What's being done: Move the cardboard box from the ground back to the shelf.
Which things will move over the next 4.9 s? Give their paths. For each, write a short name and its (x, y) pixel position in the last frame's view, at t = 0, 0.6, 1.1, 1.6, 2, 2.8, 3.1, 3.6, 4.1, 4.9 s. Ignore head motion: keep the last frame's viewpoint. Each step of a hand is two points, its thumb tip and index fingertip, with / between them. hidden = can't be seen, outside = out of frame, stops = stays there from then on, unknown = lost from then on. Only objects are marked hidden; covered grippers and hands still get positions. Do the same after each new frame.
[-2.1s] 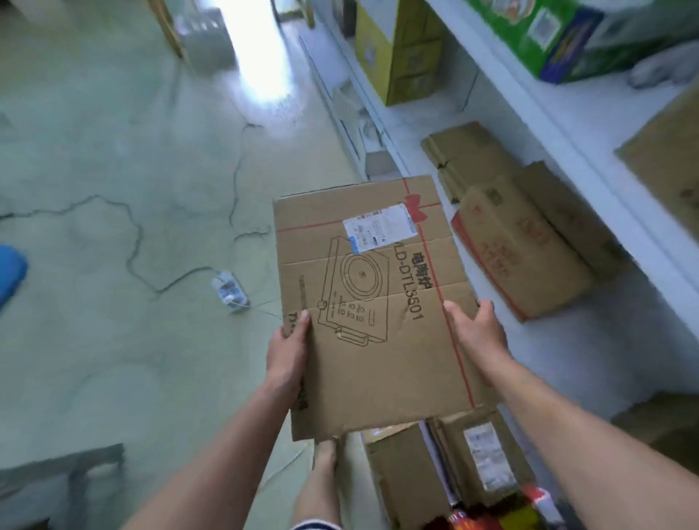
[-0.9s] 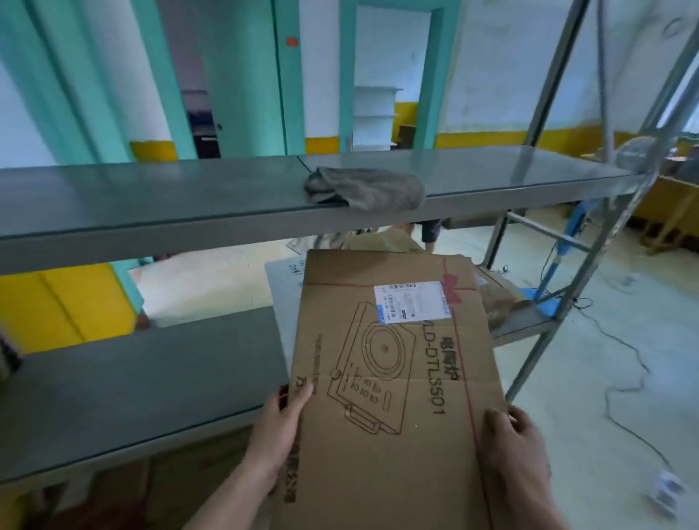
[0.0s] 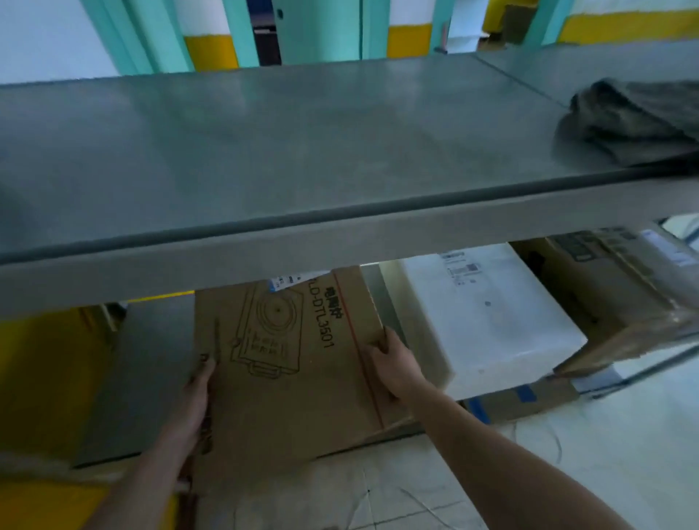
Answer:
flat cardboard box with cooker drawing: (293, 366) (314, 366) (321, 343) stops
left hand: (212, 353)/(217, 365) (248, 337)/(233, 341) (485, 455)/(504, 455) outside outside outside outside outside outside outside
right hand: (372, 345)/(378, 327) (375, 337)/(390, 323) (537, 516)/(522, 495) unknown

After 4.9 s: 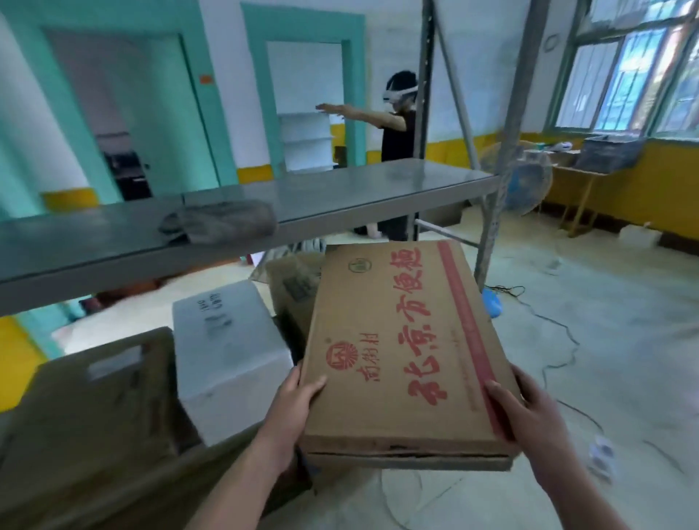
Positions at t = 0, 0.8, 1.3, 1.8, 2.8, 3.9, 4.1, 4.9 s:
flat cardboard box with cooker drawing: (98, 421) (98, 421) (98, 421) (98, 421) (98, 421) (83, 419) (91, 416) (89, 414)
cardboard noodle box with red lettering: (402, 350) (53, 418) outside outside outside outside stops
left hand: (324, 374)/(324, 360) outside outside outside outside (31, 479)/outside (44, 475)/(0, 470) (158, 366)/(159, 362)
right hand: (486, 386)/(492, 365) (107, 391)/(123, 375) outside outside outside (129, 427)/(141, 411) (150, 428)/(153, 419) (200, 346)/(200, 338)

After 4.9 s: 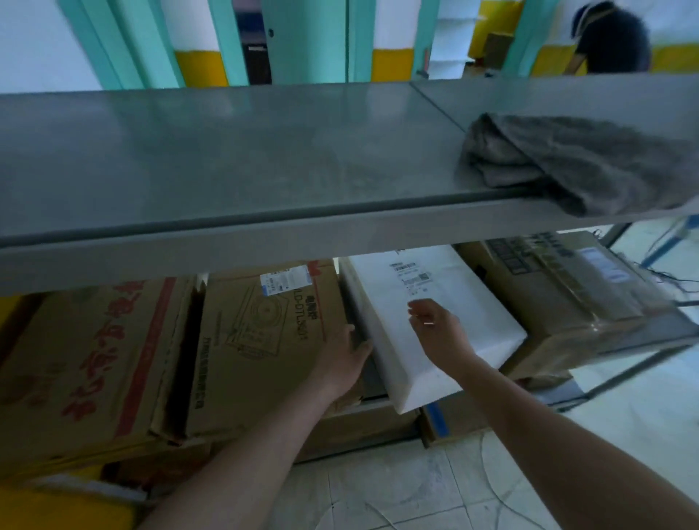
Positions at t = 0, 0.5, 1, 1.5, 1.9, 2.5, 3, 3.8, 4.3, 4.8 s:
white foam box: (426, 317) (418, 315) (437, 318) (468, 302) stops
left hand: (376, 337)/(363, 323) (412, 342)/(387, 323) (405, 333)/(391, 306) (624, 354)/(654, 351) outside outside outside outside outside outside
right hand: (415, 318)/(411, 304) (492, 330)/(495, 308) (496, 330)/(498, 308) (685, 385)/(670, 365) outside outside outside outside unknown

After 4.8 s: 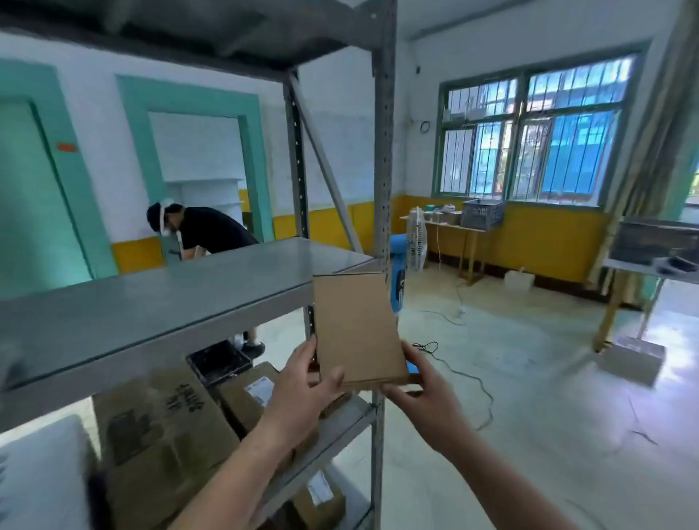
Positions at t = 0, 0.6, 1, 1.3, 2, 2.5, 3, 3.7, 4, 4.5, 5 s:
small flat plain cardboard box: (357, 328) (315, 240) stops
cardboard box with orange tape: outside outside outside outside outside outside outside outside outside outside (472, 320)
left hand: (342, 364)/(324, 328) (318, 254)/(303, 240) (328, 252)/(311, 242) (329, 253)/(312, 243) (326, 251)/(297, 241) (368, 267)/(370, 255) (535, 455)/(547, 442) outside outside outside (468, 334)/(441, 298)
right hand: (381, 388)/(396, 339) (338, 255)/(340, 241) (339, 254)/(337, 241) (337, 252)/(337, 242) (339, 250)/(337, 234) (389, 274)/(380, 265) (613, 501)/(592, 473) outside outside outside (497, 358)/(523, 304)

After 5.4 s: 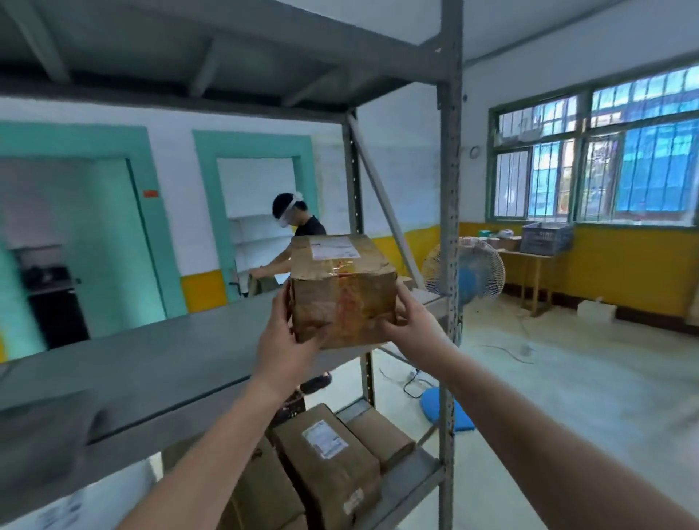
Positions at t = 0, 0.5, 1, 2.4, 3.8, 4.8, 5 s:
cardboard box with orange tape: (342, 290) (322, 286) (321, 285) hidden (328, 285) stops
green produce box: outside outside outside outside outside (221, 310) (231, 304)
left hand: (339, 326)/(300, 280) (326, 328)/(295, 286) (333, 317)/(292, 285) outside outside (215, 319)/(168, 284) (236, 332)/(198, 305)
right hand: (374, 324)/(379, 281) (356, 308)/(358, 270) (355, 308)/(361, 274) unknown

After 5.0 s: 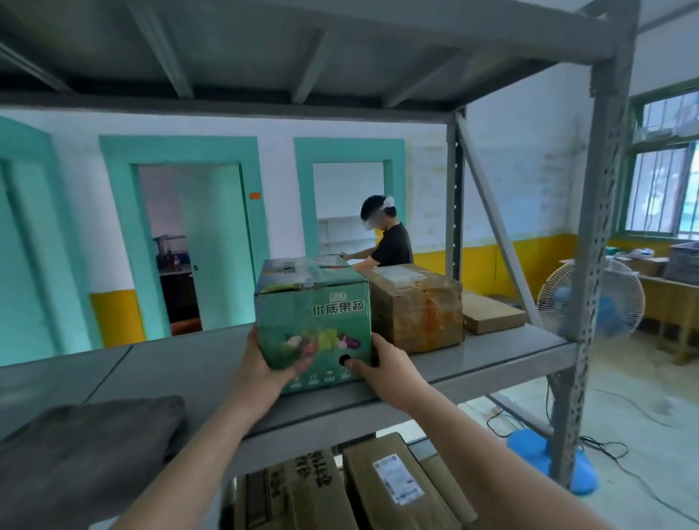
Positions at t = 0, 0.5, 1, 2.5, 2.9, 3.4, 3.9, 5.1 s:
small cardboard box with white label: hidden hidden hidden hidden hidden outside (11, 348) outside
left hand: (316, 360)/(281, 322) (319, 379)/(283, 337) (283, 343)/(226, 314) unknown
right hand: (344, 361)/(353, 339) (355, 363)/(361, 338) (387, 386)/(384, 365) unknown

